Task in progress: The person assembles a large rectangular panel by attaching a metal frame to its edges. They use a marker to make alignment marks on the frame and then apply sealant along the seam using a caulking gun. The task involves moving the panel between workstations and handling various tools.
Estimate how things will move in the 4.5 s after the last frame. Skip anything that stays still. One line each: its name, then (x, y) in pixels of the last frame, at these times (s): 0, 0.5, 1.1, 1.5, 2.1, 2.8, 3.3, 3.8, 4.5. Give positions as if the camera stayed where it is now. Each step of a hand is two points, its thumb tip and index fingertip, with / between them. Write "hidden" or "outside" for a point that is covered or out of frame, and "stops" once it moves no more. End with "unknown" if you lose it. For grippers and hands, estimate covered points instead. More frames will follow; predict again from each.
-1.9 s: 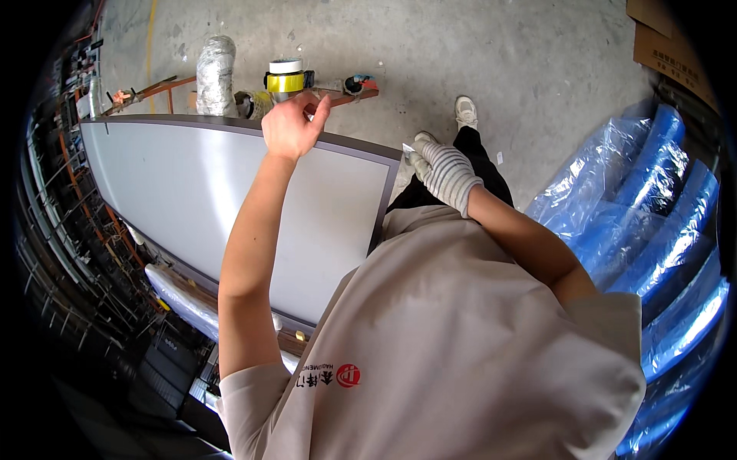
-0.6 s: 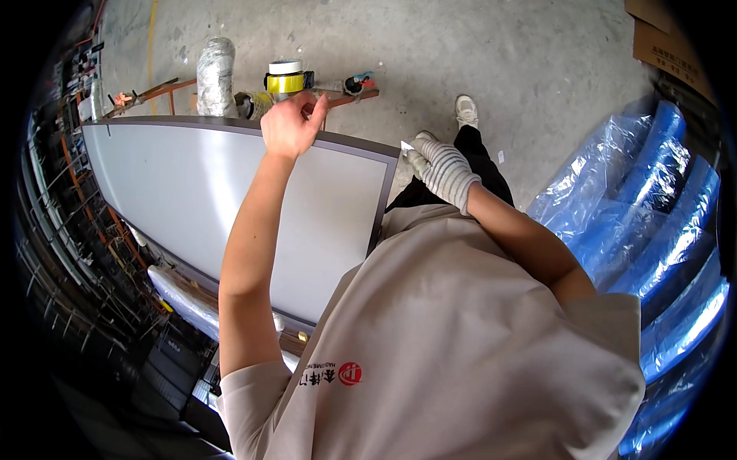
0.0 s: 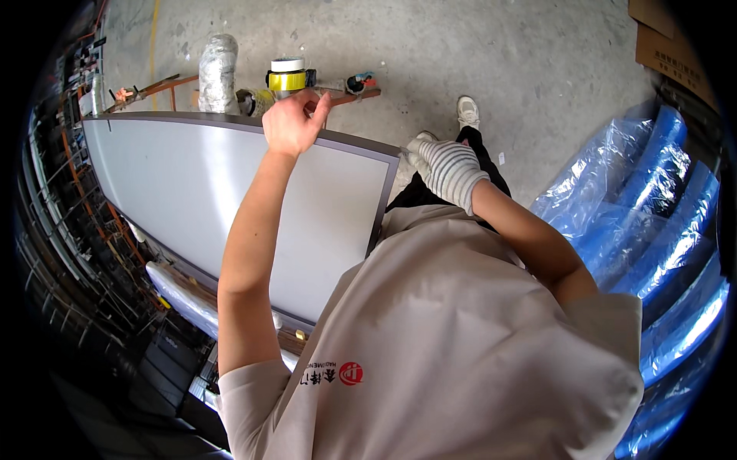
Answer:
metal blade with red ribbon: (407, 151) (408, 148) (409, 133) (419, 149) (330, 198) (338, 212) stops
left hand: (330, 97)/(316, 110) (330, 98)/(319, 104) (332, 96)/(319, 107) (335, 93)/(322, 100) (339, 85)/(327, 93) (276, 178)/(265, 164) (316, 152)/(281, 131) (316, 152)/(277, 132) (295, 90)/(279, 60)
right hand: (417, 158)/(417, 154) (415, 152)/(420, 149) (402, 142)/(408, 142) (424, 131)/(419, 142) (319, 163)/(312, 159) (311, 126)/(302, 126) (255, 114)/(247, 100) (284, 102)/(269, 88) (576, 175)/(577, 173)

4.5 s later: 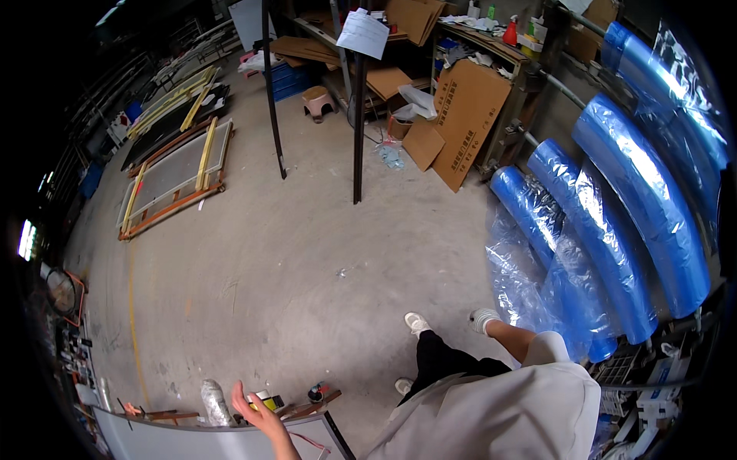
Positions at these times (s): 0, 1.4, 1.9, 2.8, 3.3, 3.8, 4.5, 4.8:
white marker pen: hidden hidden hidden (455, 36) (372, 131) (351, 265) (249, 397) (270, 403)
grey marker cap: hidden hidden hidden (450, 32) (362, 137) (350, 284) (274, 419) (285, 427)
left hand: (252, 396)/(240, 386) outside outside unknown
right hand: (469, 323)/(472, 320) (480, 156)/(482, 160) (484, 49)/(485, 48) (460, 38)/(460, 36) (380, 123)/(374, 128) (349, 250)/(349, 261) (242, 403)/(252, 406) (258, 399)/(275, 408)

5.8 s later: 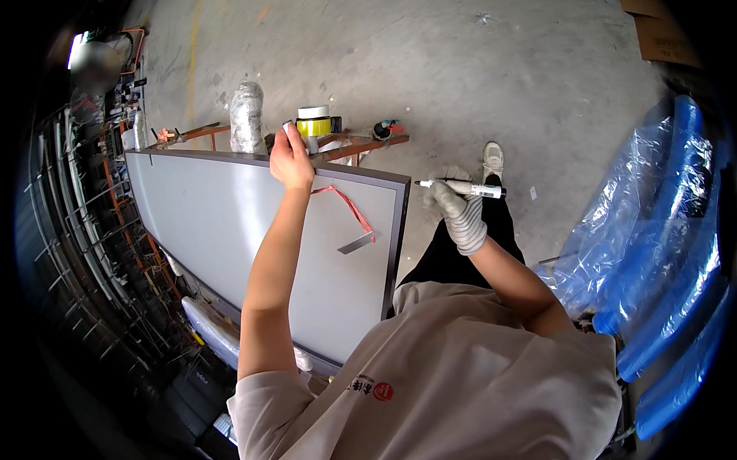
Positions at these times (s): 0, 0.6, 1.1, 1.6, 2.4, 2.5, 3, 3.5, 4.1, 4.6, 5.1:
white marker pen: (461, 187) (454, 188) (460, 177) (454, 183) (455, 176) (452, 173) (485, 189) (388, 246) (364, 373) (375, 393) (396, 384)
grey marker cap: (288, 129) (284, 133) (283, 134) (283, 135) (285, 135) (284, 135) (293, 130) (362, 304) (389, 369) (393, 370) (351, 373)
left hand: (290, 127)/(298, 142) (287, 132)/(297, 147) (286, 132)/(297, 146) (287, 133)/(297, 145) (288, 133)/(297, 145) (287, 133)/(296, 145) (294, 126)/(301, 139) (365, 306)/(368, 300) (389, 370)/(390, 368) (394, 372)/(393, 369) (355, 374)/(349, 373)
right hand: (434, 182)/(434, 176) (417, 192)/(422, 182) (431, 176)/(434, 173) (419, 185)/(423, 180) (424, 177)/(425, 175) (425, 174)/(427, 173) (456, 172)/(451, 169) (369, 255)/(359, 228) (355, 375)/(348, 359) (370, 394)/(363, 382) (382, 387)/(378, 367)

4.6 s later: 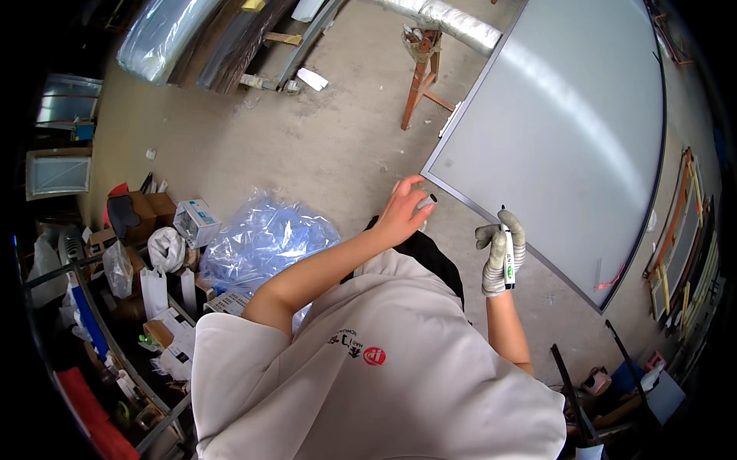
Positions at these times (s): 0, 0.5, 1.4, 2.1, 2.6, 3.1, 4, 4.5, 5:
white marker pen: (508, 250) (514, 283) (356, 199) (383, 170) (386, 166) (385, 166) (386, 168) (379, 174) (389, 167)
grey marker cap: (426, 202) (475, 157) (458, 225) (459, 232) stops
left hand: (428, 207)/(422, 200) (472, 165)/(477, 153) (451, 222)/(464, 219) (452, 230)/(464, 225) (452, 232)/(464, 226) unknown
right hand: (500, 232)/(501, 211) (522, 269)/(521, 248) (380, 190)/(378, 192) (411, 165)/(405, 173) (413, 165)/(406, 172) (412, 166)/(404, 170) (412, 168)/(406, 172) (406, 174)/(403, 181) (414, 166)/(402, 189)

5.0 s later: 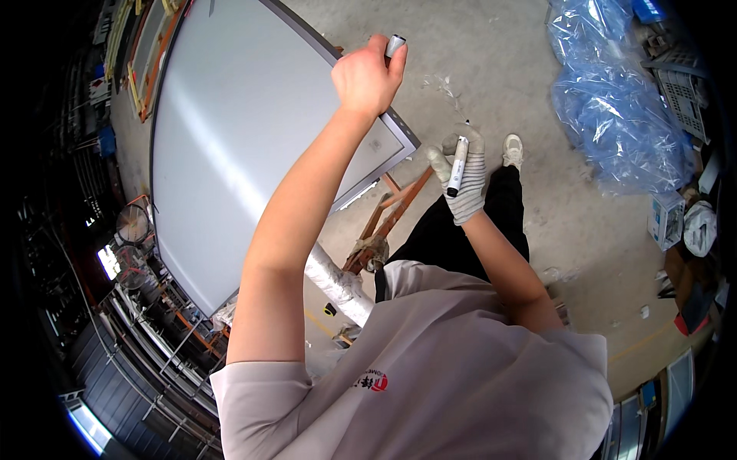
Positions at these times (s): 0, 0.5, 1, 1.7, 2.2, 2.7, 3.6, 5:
white marker pen: (458, 164) (515, 133) (486, 150) (473, 163) (479, 160) (526, 20) outside hidden
grey marker cap: (395, 46) (405, 47) (401, 61) (402, 52) (402, 51) (446, 32) outside hidden
left hand: (404, 51)/(385, 56) (411, 55)/(399, 47) (407, 64)/(396, 61) (409, 58)/(397, 54) (410, 59)/(398, 56) (453, 42)/(437, 23) outside outside
right hand: (426, 152)/(454, 129) (497, 119)/(494, 105) (443, 152)/(451, 136) (432, 164)/(441, 149) (438, 158)/(448, 144) (497, 18)/(489, 18) outside (209, 70)/(216, 74)

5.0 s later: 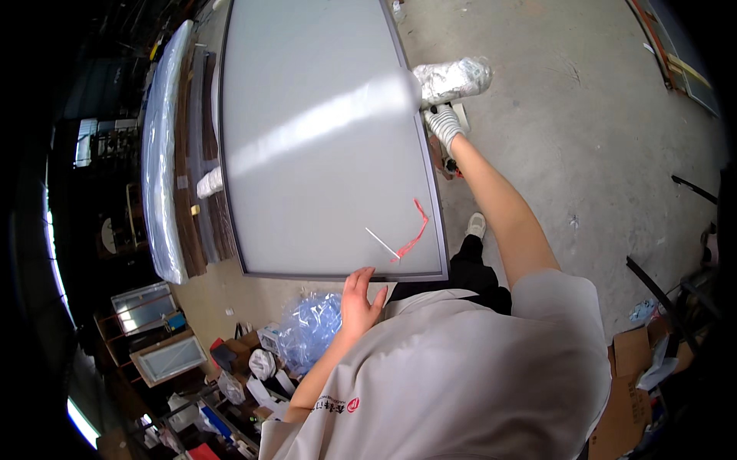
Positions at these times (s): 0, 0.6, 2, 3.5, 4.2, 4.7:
metal blade with red ribbon: (382, 243) (375, 239) (395, 306) (579, 328) (666, 320) (702, 249)
left hand: (385, 289)/(373, 268) (392, 246)/(390, 243) (301, 262)/(307, 257) (542, 341)/(546, 337) (666, 303)/(663, 305) (707, 255)/(708, 253)
right hand: (426, 112)/(429, 107) (464, 147)/(461, 145) (393, 301)/(394, 308) (571, 336)/(565, 330) (666, 319)/(658, 314) unknown

